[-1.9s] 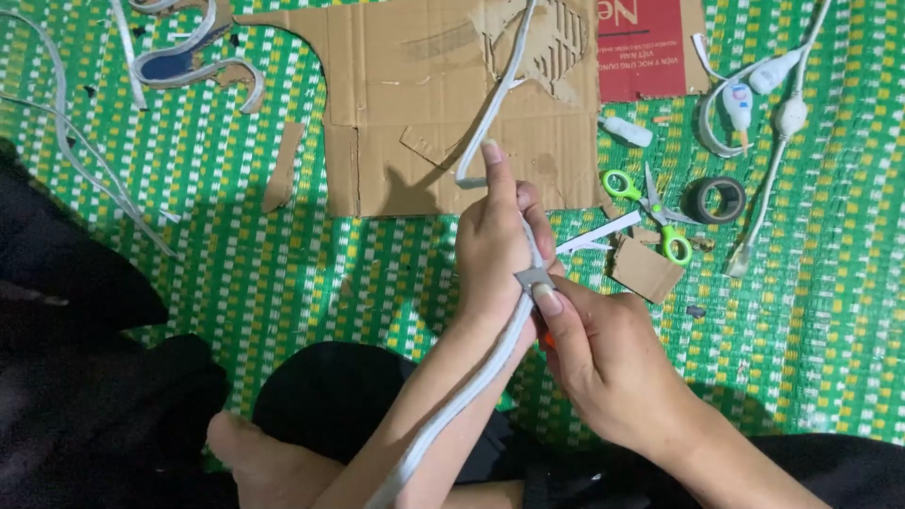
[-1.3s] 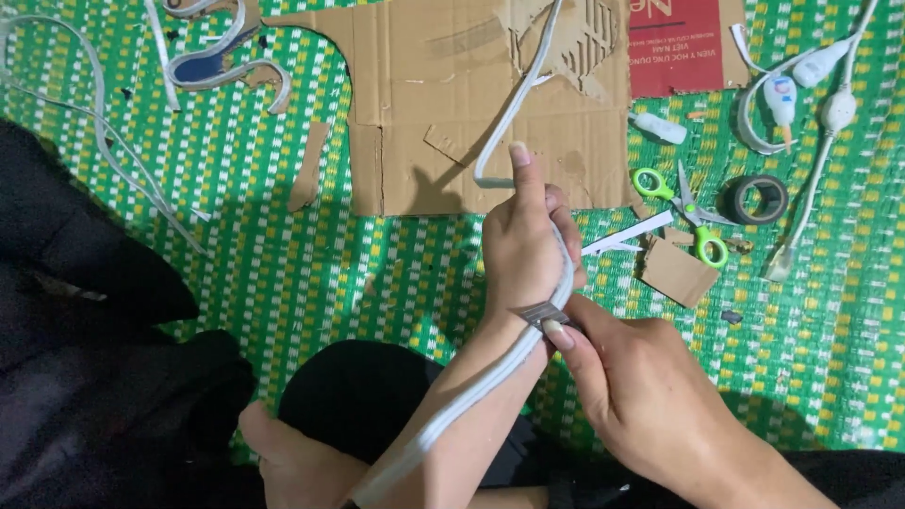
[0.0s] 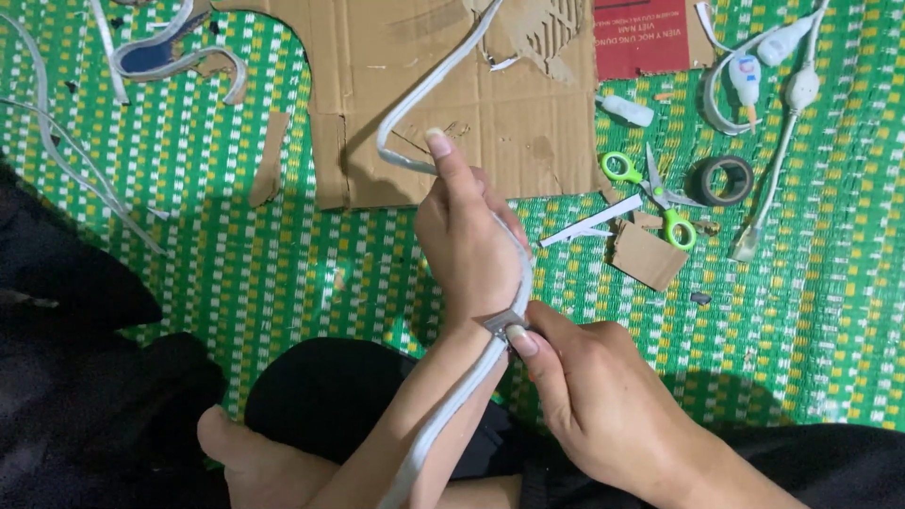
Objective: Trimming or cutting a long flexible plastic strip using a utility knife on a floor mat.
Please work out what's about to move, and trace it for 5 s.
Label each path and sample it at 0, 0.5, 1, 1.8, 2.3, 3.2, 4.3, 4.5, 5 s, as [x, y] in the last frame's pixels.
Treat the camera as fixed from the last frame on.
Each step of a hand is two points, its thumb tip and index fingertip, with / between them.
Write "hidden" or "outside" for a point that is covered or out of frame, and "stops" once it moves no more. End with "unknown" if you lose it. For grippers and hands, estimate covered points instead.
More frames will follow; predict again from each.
long white LED strip: [518, 250] [520, 251] [518, 251] [524, 257] [527, 264] [517, 286] [548, 225] [545, 235] [557, 237]
orange and black utility knife: [537, 336] [532, 343] [516, 367] [480, 403] [484, 409] [476, 426] [614, 359] [614, 374] [621, 355]
left hand: [431, 145]/[485, 219] [441, 142]/[490, 217] [431, 138]/[477, 209] [432, 127]/[486, 184] [443, 128]/[491, 190] [436, 130]/[483, 181] [475, 118]/[534, 161] [503, 121]/[558, 168] [534, 144]/[573, 232]
right hand: [523, 340]/[511, 344] [512, 348]/[515, 338] [495, 368]/[518, 364] [463, 408]/[492, 399] [467, 416]/[491, 416] [461, 435]/[477, 450] [559, 333]/[532, 350] [560, 353]/[526, 366] [625, 308]/[544, 340]

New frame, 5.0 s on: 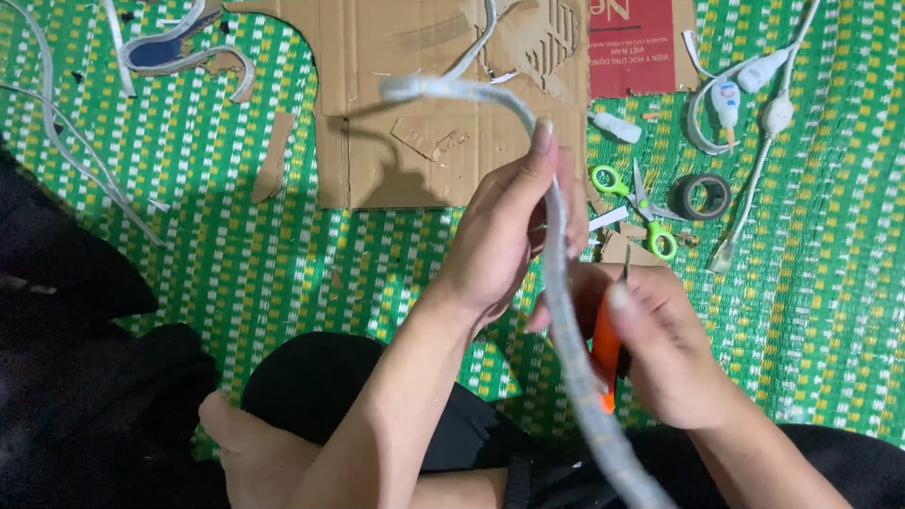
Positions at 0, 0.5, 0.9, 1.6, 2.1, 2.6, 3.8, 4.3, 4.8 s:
long white LED strip: [556, 226] [574, 234] [568, 230] [581, 229] [569, 228] [567, 240] [579, 234] [605, 222] [610, 218]
orange and black utility knife: [609, 336] [584, 334] [584, 349] [591, 328] [586, 335] [584, 339] [571, 330] [595, 326] [601, 316]
left hand: [538, 141]/[570, 222] [578, 164]/[582, 250] [571, 157]/[622, 222] [577, 161]/[670, 225] [576, 176]/[651, 224] [587, 183]/[658, 243] [606, 178]/[647, 261] [645, 158]/[698, 251] [660, 155]/[713, 251]
right hand: [615, 289]/[539, 327] [591, 267]/[554, 334] [574, 266]/[552, 342] [597, 249]/[561, 258] [600, 251]/[561, 305] [598, 262]/[557, 309] [570, 276]/[549, 308] [610, 242]/[578, 283] [631, 223]/[597, 241]

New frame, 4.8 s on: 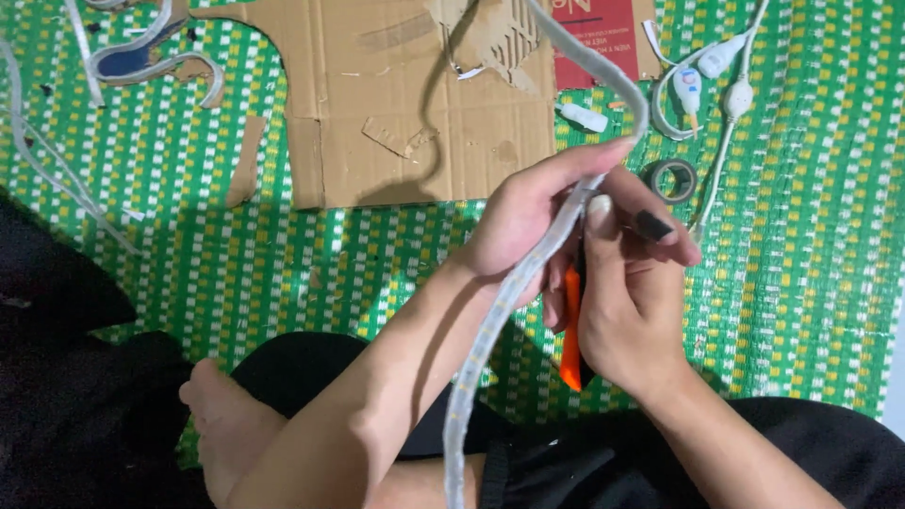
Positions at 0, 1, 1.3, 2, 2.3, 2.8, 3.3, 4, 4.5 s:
long white LED strip: [574, 206] [514, 212] [516, 208] [521, 216] [522, 218] [535, 215] [537, 211] [531, 211] [529, 212]
orange and black utility knife: [574, 304] [545, 320] [549, 318] [548, 327] [547, 328] [551, 323] stops
left hand: [617, 145]/[669, 233] [532, 148]/[575, 216] [534, 150]/[581, 216] [550, 162]/[569, 239] [553, 165]/[572, 242] [552, 153]/[633, 159] [554, 150]/[636, 150] [542, 150]/[620, 144] [545, 154]/[607, 150]
right hand: [598, 213]/[567, 232] [541, 259]/[522, 286] [554, 270]/[528, 274] [544, 269]/[528, 311] [543, 273]/[530, 312] [551, 256]/[516, 273] [545, 253]/[507, 274] [545, 249]/[510, 266] [543, 252]/[518, 285]

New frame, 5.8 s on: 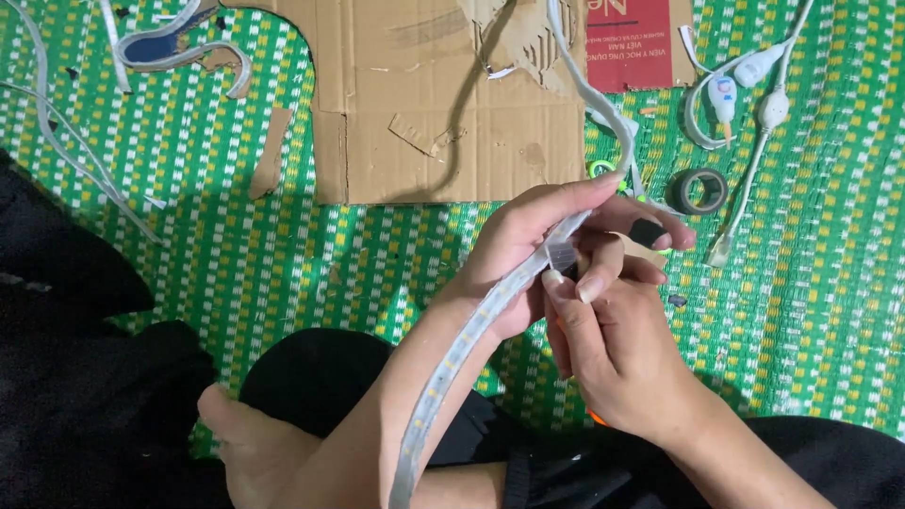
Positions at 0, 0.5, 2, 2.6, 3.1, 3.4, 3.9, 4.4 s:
orange and black utility knife: [567, 322] [569, 320] [561, 326] [548, 325] [576, 307] [571, 308] [586, 316] [579, 313]
left hand: [606, 176]/[670, 237] [610, 183]/[685, 240] [609, 186]/[644, 263] [592, 176]/[641, 249] [608, 180]/[674, 248] [607, 184]/[662, 266] [604, 188]/[654, 252] [609, 178]/[706, 243]
right hand: [557, 287]/[554, 347] [562, 270]/[541, 289] [563, 278]/[547, 327] [548, 277]/[541, 330] [585, 243]/[553, 282] [576, 261]/[554, 303] [595, 258]/[562, 308] [582, 261]/[555, 307]

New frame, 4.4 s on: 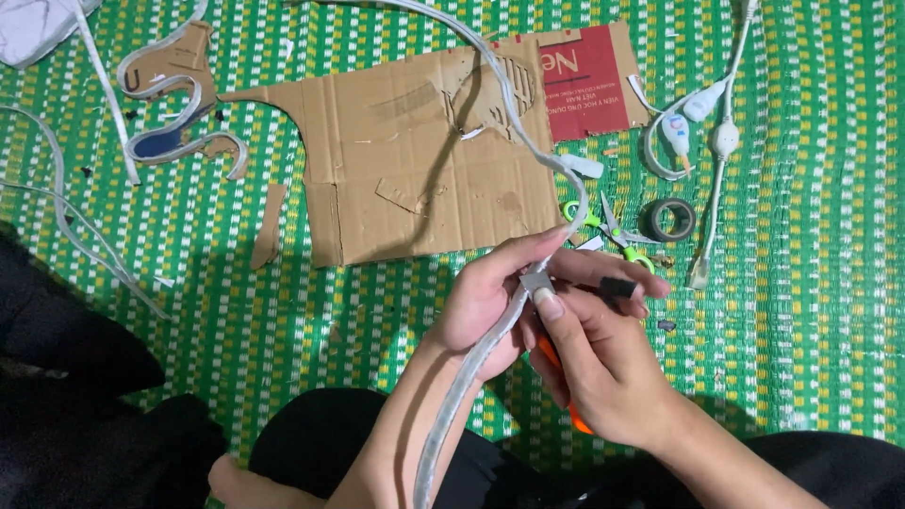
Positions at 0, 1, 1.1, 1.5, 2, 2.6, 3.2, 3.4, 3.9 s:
orange and black utility knife: [552, 352] [555, 354] [553, 358] [543, 321] [543, 336] [545, 327] [576, 345] [584, 351] [572, 352]
left hand: [556, 230]/[644, 281] [555, 233]/[650, 245] [556, 232]/[646, 251] [553, 237]/[600, 292] [559, 237]/[527, 300] [568, 240]/[537, 301] [559, 234]/[583, 300] [559, 230]/[589, 294] [547, 224]/[612, 271]
right hand: [548, 304]/[530, 348] [550, 309]/[531, 346] [546, 311]/[538, 357] [530, 313]/[533, 362] [535, 323]/[537, 366] [535, 333]/[544, 385] [563, 305]/[537, 286] [569, 307]/[537, 312] [566, 299]/[562, 355]

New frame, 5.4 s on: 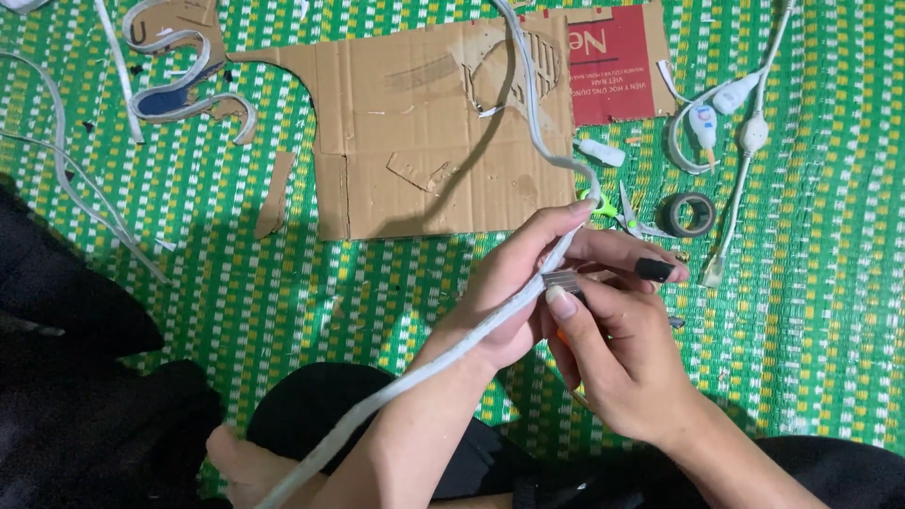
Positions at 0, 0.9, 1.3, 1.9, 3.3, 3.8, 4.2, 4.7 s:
orange and black utility knife: [564, 334] [566, 343] [559, 343] [548, 310] [613, 323] stops
left hand: [581, 206]/[658, 264] [581, 207]/[623, 300] [570, 206]/[560, 280] [561, 201]/[567, 275] [561, 200]/[632, 249] [564, 199]/[631, 244] [570, 206]/[635, 251] [576, 211]/[638, 259]
right hand: [556, 296]/[551, 349] [564, 306]/[540, 342] [554, 302]/[548, 345] [541, 307]/[546, 362] [558, 298]/[550, 300] [571, 298]/[559, 291] [572, 296]/[559, 301] [572, 304]/[568, 324]

